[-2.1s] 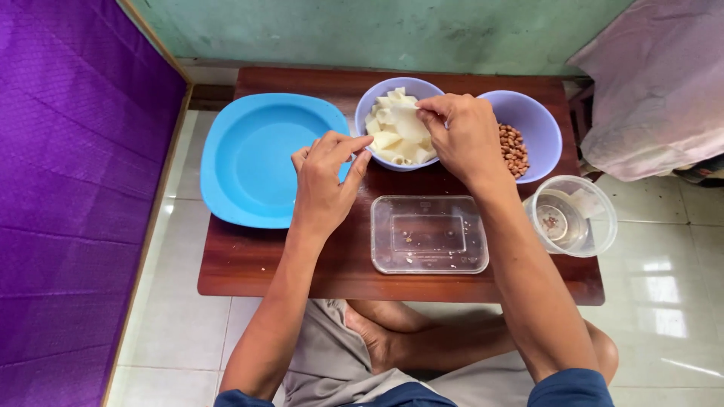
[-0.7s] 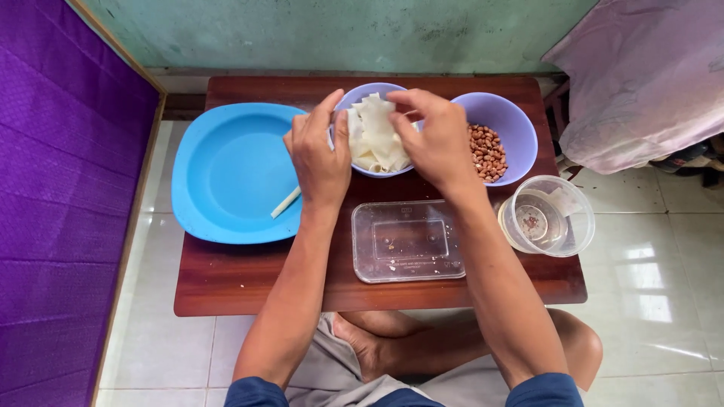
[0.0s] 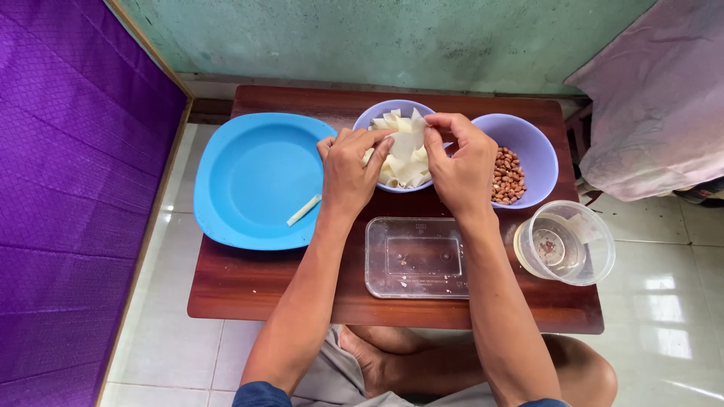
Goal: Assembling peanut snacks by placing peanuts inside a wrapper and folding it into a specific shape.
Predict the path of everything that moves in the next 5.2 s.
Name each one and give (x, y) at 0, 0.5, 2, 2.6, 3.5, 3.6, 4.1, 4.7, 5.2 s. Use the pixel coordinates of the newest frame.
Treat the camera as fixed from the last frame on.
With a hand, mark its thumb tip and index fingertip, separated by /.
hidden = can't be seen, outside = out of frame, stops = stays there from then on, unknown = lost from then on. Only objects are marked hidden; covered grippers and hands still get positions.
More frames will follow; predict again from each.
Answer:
thin white pastry wrapper: (406, 138) (401, 150) (403, 155) (401, 155) (397, 157) (397, 156) (390, 150) (398, 154) (409, 159)
left hand: (396, 141)/(398, 137) (392, 148)/(397, 140) (394, 149)/(397, 141) (387, 147)/(390, 141) (388, 150)/(391, 141) (385, 146)/(392, 140) (398, 161)/(385, 128) (393, 156)/(393, 141) (396, 162)/(398, 153)
right hand: (429, 127)/(425, 122) (407, 142)/(418, 98) (409, 154)/(414, 119) (398, 153)/(401, 148) (408, 147)/(405, 142) (410, 147)/(407, 142) (407, 154)/(414, 142) (403, 155)/(403, 152) (420, 147)/(417, 150)

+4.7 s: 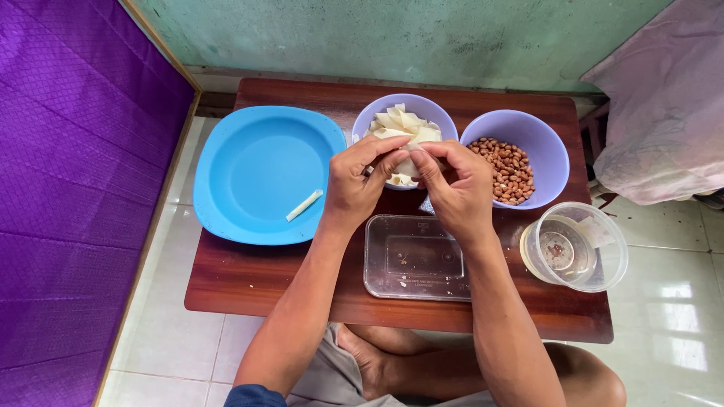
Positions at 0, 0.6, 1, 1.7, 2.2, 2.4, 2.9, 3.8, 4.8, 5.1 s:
thin white pastry wrapper: (412, 150) (423, 155) (426, 163) (422, 249) (420, 260) (420, 244) (412, 261) (425, 253) (423, 249) (419, 253)
left hand: (406, 152)/(407, 136) (409, 159)/(411, 150) (410, 170)/(412, 159) (415, 249)/(416, 240) (415, 251)/(422, 242) (419, 255)/(415, 222) (417, 249)/(422, 248) (425, 260)/(430, 253) (413, 241)/(421, 237) (423, 256)/(422, 226)
right hand: (416, 152)/(416, 148) (435, 144)/(431, 146) (442, 154)/(439, 151) (429, 243)/(431, 237) (424, 255)/(426, 249) (434, 243)/(437, 238) (413, 249)/(416, 237) (433, 241)/(432, 241) (427, 240)/(429, 237) (435, 239)/(434, 236)

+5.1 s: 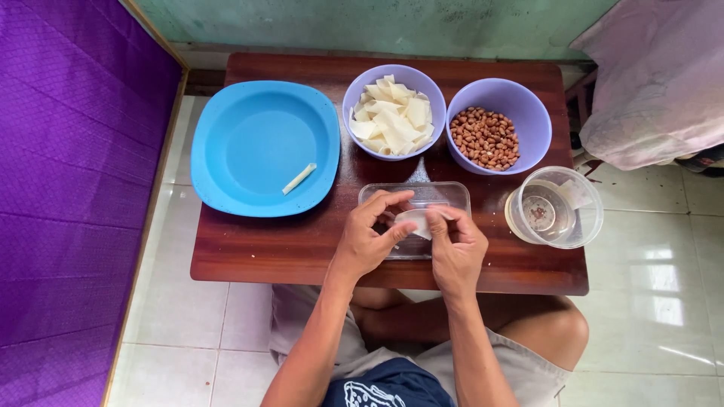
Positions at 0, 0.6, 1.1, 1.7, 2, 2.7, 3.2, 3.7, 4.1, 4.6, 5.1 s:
thin white pastry wrapper: (415, 223) (431, 213) (416, 240) (420, 225) (426, 229) (428, 234) (428, 234) (428, 234) (428, 234) (428, 234) (428, 227)
clear rectangular plastic lid: (414, 220) (423, 221) (441, 221) stops
left hand: (419, 224)/(417, 197) (409, 212)/(416, 211) (402, 230)/(407, 221) (402, 229)/(411, 225) (411, 228)/(415, 223) (465, 173)/(467, 160) (464, 174)/(467, 160) (466, 175)/(468, 162) (465, 176)/(467, 161) (477, 178)/(483, 150) (421, 242)/(423, 234)
right hand: (429, 209)/(428, 206) (442, 203)/(449, 189) (422, 242)/(423, 226) (425, 227)/(428, 219) (438, 227)/(436, 217) (486, 150)/(478, 136) (497, 143)/(493, 139) (515, 130)/(508, 129) (518, 130)/(513, 127) (521, 156)/(514, 150) (446, 229)/(440, 229)

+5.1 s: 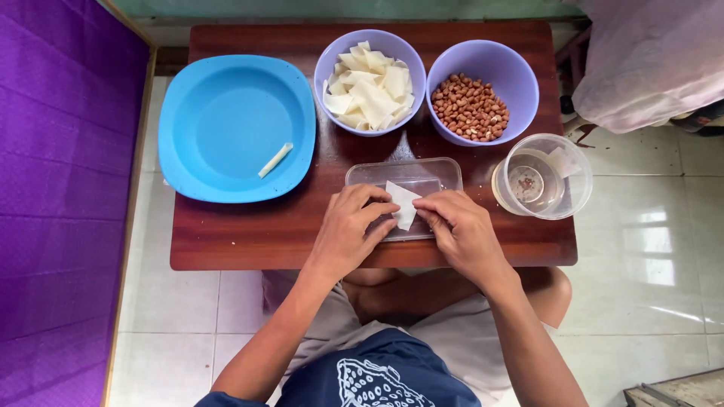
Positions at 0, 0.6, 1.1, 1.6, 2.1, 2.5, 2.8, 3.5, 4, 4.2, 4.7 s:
thin white pastry wrapper: (402, 205) (402, 197) (403, 194) stops

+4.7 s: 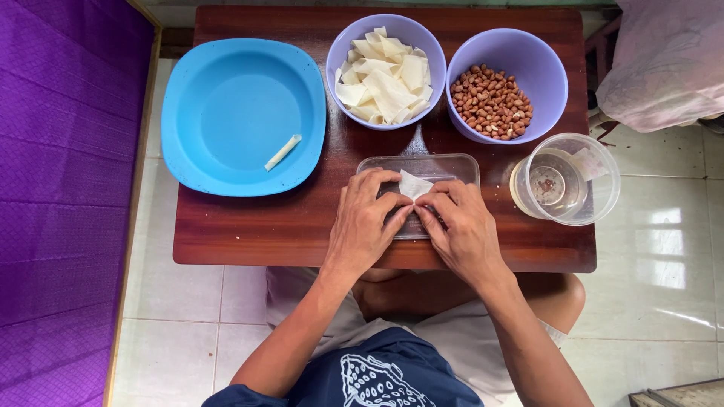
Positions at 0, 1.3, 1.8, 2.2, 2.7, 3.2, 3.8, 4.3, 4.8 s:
thin white pastry wrapper: (414, 187) (410, 186) (406, 184) (402, 185) (400, 186) (394, 188) (394, 186) stops
left hand: (411, 208)/(407, 206) (408, 205)/(404, 203) (404, 202)/(401, 198) (404, 199)/(398, 199) (401, 198)/(396, 195) (397, 197)/(386, 194) (394, 195)/(383, 190) (390, 197)/(379, 189) (388, 199)/(380, 195)
right hand: (420, 205)/(419, 204) (418, 201)/(418, 200) (417, 199)/(417, 198) (417, 198)/(420, 197) (415, 193)/(417, 192) (415, 189)/(410, 190) (414, 190)/(405, 190) (408, 188)/(400, 187) (403, 188)/(396, 185)

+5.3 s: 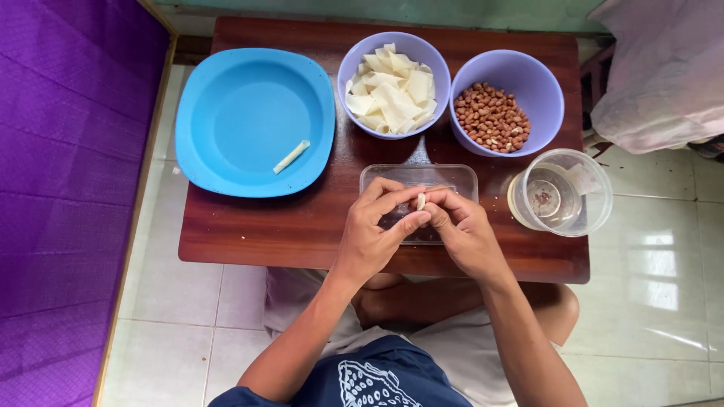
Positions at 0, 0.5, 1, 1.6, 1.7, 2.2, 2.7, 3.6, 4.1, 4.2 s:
left hand: (428, 218)/(426, 190) (424, 207)/(423, 196) (416, 197)/(407, 191) (424, 203)/(413, 195) (424, 204)/(413, 196) (430, 210)/(421, 199) (422, 202)/(419, 190) (420, 205)/(418, 197) (426, 211)/(420, 177) (425, 211)/(417, 169)
right hand: (422, 206)/(412, 214) (428, 201)/(421, 194) (423, 205)/(428, 177) (418, 209)/(418, 201) (422, 210)/(425, 200) (425, 212)/(426, 204) (433, 208)/(432, 202) (456, 202)/(458, 198) (427, 211)/(429, 206) (431, 210)/(432, 202)

